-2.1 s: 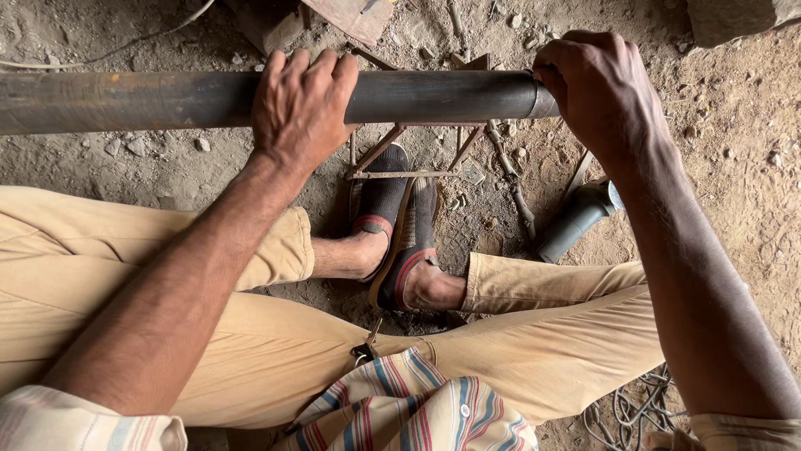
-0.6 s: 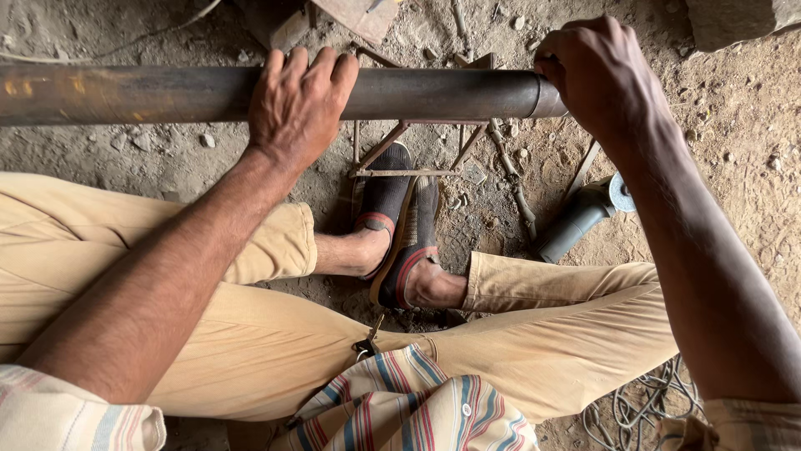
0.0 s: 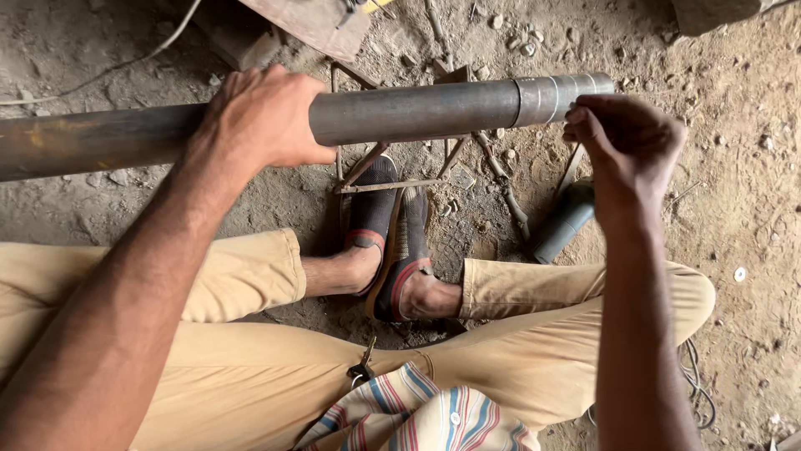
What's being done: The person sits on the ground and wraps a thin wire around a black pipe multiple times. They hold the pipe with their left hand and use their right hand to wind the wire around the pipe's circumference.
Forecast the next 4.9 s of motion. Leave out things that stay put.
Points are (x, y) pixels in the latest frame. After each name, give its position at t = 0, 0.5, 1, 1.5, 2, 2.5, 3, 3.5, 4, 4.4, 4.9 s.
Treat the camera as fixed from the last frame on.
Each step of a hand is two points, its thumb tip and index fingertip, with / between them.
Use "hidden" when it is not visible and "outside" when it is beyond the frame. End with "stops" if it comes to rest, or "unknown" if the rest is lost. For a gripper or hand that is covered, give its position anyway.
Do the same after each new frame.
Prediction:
long black metal pipe: (232, 132) (234, 133) (279, 121) (298, 117) (308, 111) (302, 117) (297, 119) (290, 121) stops
left hand: (322, 152)/(315, 109) (321, 149)/(314, 100) (505, 154)/(512, 56) (523, 126)/(531, 65) (531, 122)/(542, 59) (524, 126)/(530, 63) (519, 133)/(519, 67) (529, 126)/(519, 64) (527, 127)/(515, 60) (517, 128)/(519, 60) (512, 132)/(517, 63)
right hand: (581, 111)/(586, 103) (561, 101)/(567, 86) (549, 208)/(552, 196) (571, 197)/(574, 186) (574, 191)/(579, 181) (563, 201)/(568, 192) (569, 208)/(576, 194) (545, 150)/(575, 101) (530, 175)/(541, 138) (533, 182)/(526, 177) (542, 188)/(539, 182)

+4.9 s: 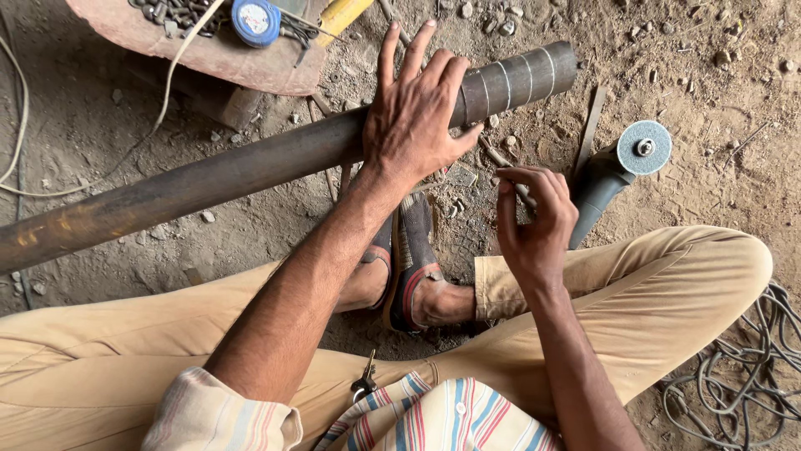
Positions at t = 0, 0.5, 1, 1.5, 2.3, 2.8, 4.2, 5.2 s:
long black metal pipe: (253, 167) (244, 168) (244, 168) (244, 168) (244, 168) (244, 168) (197, 180) (208, 177)
small white chalk piece: hidden hidden (437, 200) (393, 196) (412, 199) (424, 201) (456, 71) (462, 79)
left hand: (475, 127)/(457, 58) (406, 120)/(386, 60) (403, 208)/(407, 194) (386, 198)/(396, 197) (402, 211)/(407, 206) (409, 211)/(413, 201) (329, 162)/(290, 117) (330, 159)/(291, 113)
right hand: (506, 181)/(502, 175) (538, 206)/(539, 186) (446, 214)/(451, 192) (389, 205)/(393, 184) (418, 223)/(416, 205) (438, 211)/(435, 196) (458, 72)/(460, 66) (451, 42)/(452, 39)

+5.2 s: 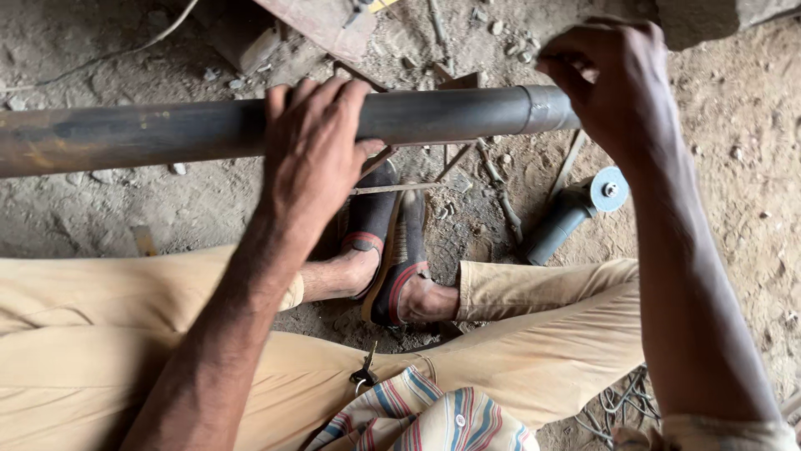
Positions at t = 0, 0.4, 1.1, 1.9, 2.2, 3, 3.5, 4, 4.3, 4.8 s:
left hand: (378, 143)/(356, 83) (386, 152)/(361, 75) (383, 153)/(356, 88) (368, 152)/(362, 93) (366, 152)/(349, 83) (376, 156)/(352, 86) (366, 154)/(348, 71) stops
right hand: (545, 64)/(545, 62) (543, 99)/(545, 98) (535, 94)/(538, 95) (561, 71)/(560, 67) (551, 103)/(551, 99) (537, 88)/(538, 88) (563, 64)/(561, 70) (537, 110)/(538, 110) (541, 95)/(540, 95) (522, 54)/(522, 55)

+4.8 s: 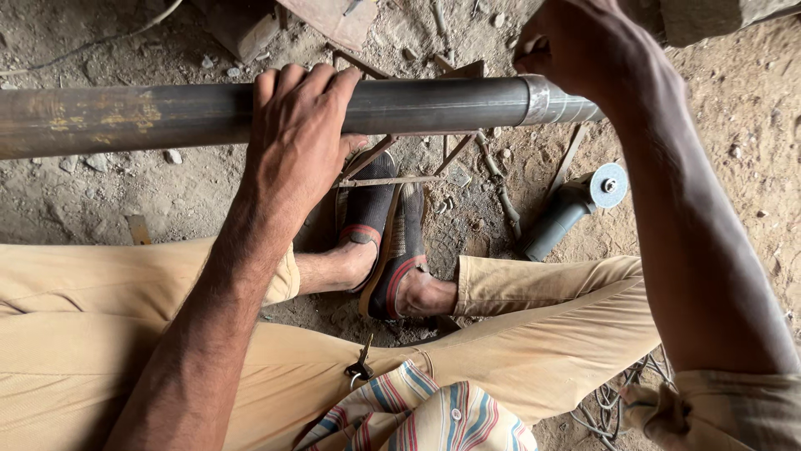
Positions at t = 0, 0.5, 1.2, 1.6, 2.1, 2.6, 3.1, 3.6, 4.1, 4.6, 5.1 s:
long black metal pipe: (232, 114) (236, 112) (239, 114) (237, 112) (241, 113) (242, 112) (234, 107) (298, 111) (306, 109) (296, 120) (289, 124)
small white chalk piece: (537, 89) (543, 93) (529, 81) (532, 89) (534, 99) hidden hidden hidden (613, 158) (595, 189) (584, 184)
left hand: (360, 141)/(347, 65) (369, 142)/(344, 65) (370, 143)/(352, 71) (365, 138)/(349, 72) (379, 142)/(353, 67) (377, 144)/(355, 70) (394, 139)/(354, 54) (527, 146)/(536, 61) (508, 132)/(520, 71) (510, 142)/(525, 83) (509, 144)/(524, 84)
right hand: (524, 42)/(524, 42) (555, 93)/(552, 92) (538, 80)/(540, 81) (570, 20)/(566, 19) (537, 95)/(539, 91) (535, 85)/(540, 86) (608, 26)/(615, 35) (579, 210)/(577, 206) (620, 164)/(616, 162) (600, 193)/(599, 191) (591, 188)/(588, 188)

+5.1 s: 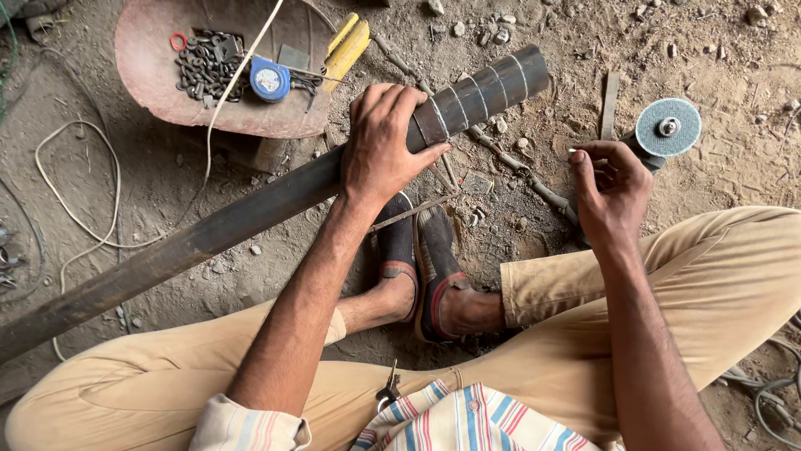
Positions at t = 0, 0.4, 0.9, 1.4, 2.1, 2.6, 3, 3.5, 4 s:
long black metal pipe: (232, 224) (235, 224) (232, 221) (240, 221) (240, 223) (237, 222) (238, 222) (238, 221) (282, 191)
left hand: (447, 152)/(422, 101) (444, 151)/(422, 101) (401, 168)/(377, 121) (402, 167)/(378, 121) (401, 170)/(377, 124) (399, 166)/(376, 128) (402, 165)/(379, 128) (397, 167)/(380, 130) (411, 158)/(390, 109)
right hand: (580, 152)/(581, 152) (557, 168)/(559, 161) (458, 206)/(462, 196) (450, 196)/(455, 190) (448, 204)/(452, 193) (426, 191)/(430, 178) (424, 178)/(431, 168) (445, 201)/(454, 180) (507, 205)/(521, 187)

